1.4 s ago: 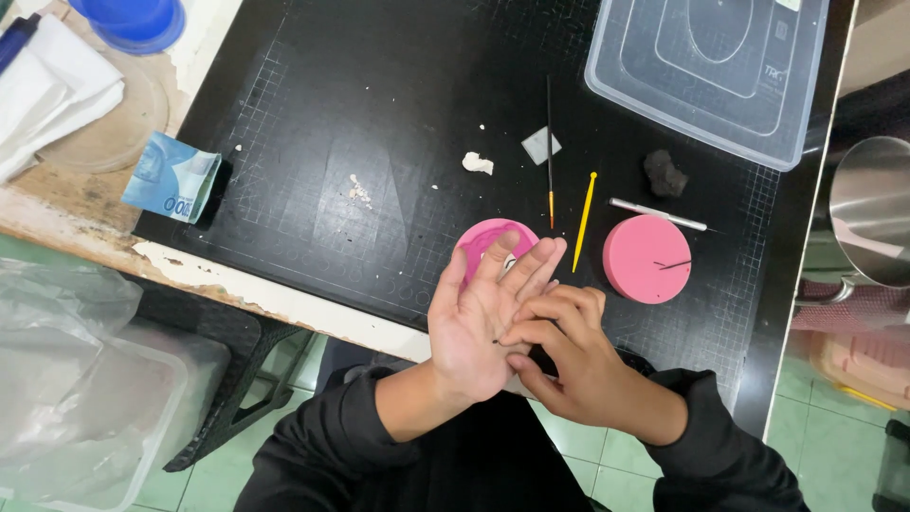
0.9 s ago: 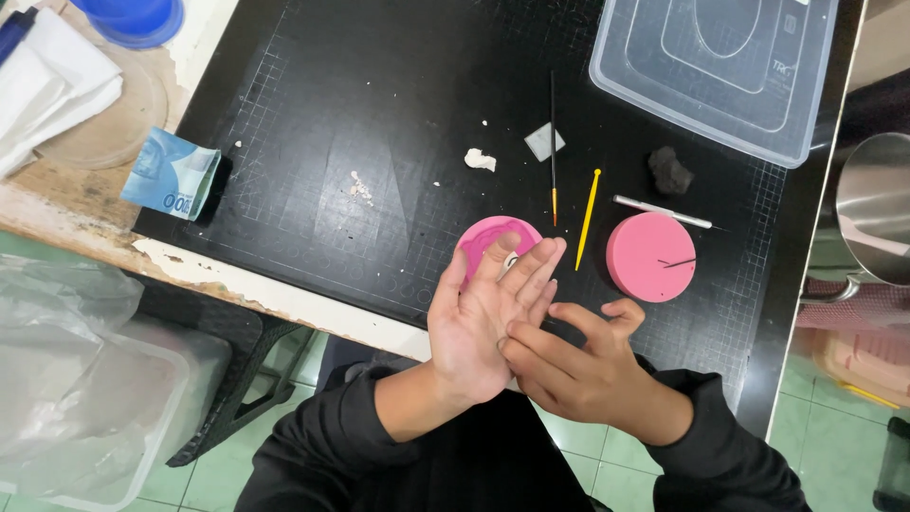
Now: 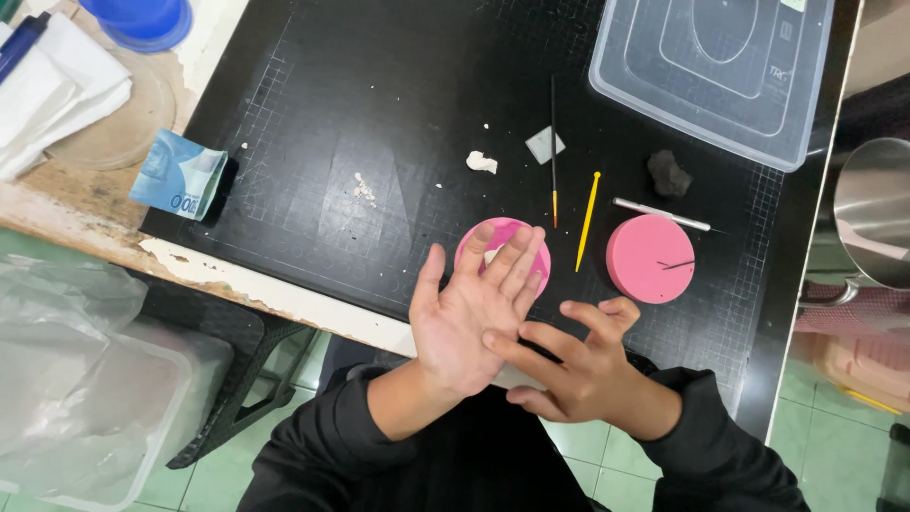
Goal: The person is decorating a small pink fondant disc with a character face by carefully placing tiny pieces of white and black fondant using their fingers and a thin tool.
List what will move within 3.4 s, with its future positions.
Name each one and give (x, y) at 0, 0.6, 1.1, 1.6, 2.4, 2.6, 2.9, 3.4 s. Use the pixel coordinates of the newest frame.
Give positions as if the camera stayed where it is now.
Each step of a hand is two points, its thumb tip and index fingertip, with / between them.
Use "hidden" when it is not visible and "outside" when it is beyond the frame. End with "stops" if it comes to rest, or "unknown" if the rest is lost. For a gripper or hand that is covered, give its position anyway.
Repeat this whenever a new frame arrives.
left hand: (439, 246)/(493, 227) (431, 249)/(482, 225) (431, 251)/(483, 224) (439, 249)/(497, 225) (444, 249)/(499, 227) (443, 248)/(497, 225) (434, 249)/(489, 218) (465, 249)/(521, 215)
right hand: (518, 401)/(494, 342) (535, 408)/(498, 350) (545, 414)/(494, 346) (540, 415)/(491, 340) (535, 416)/(491, 345) (541, 415)/(499, 339) (533, 431)/(495, 349) (532, 416)/(497, 331)

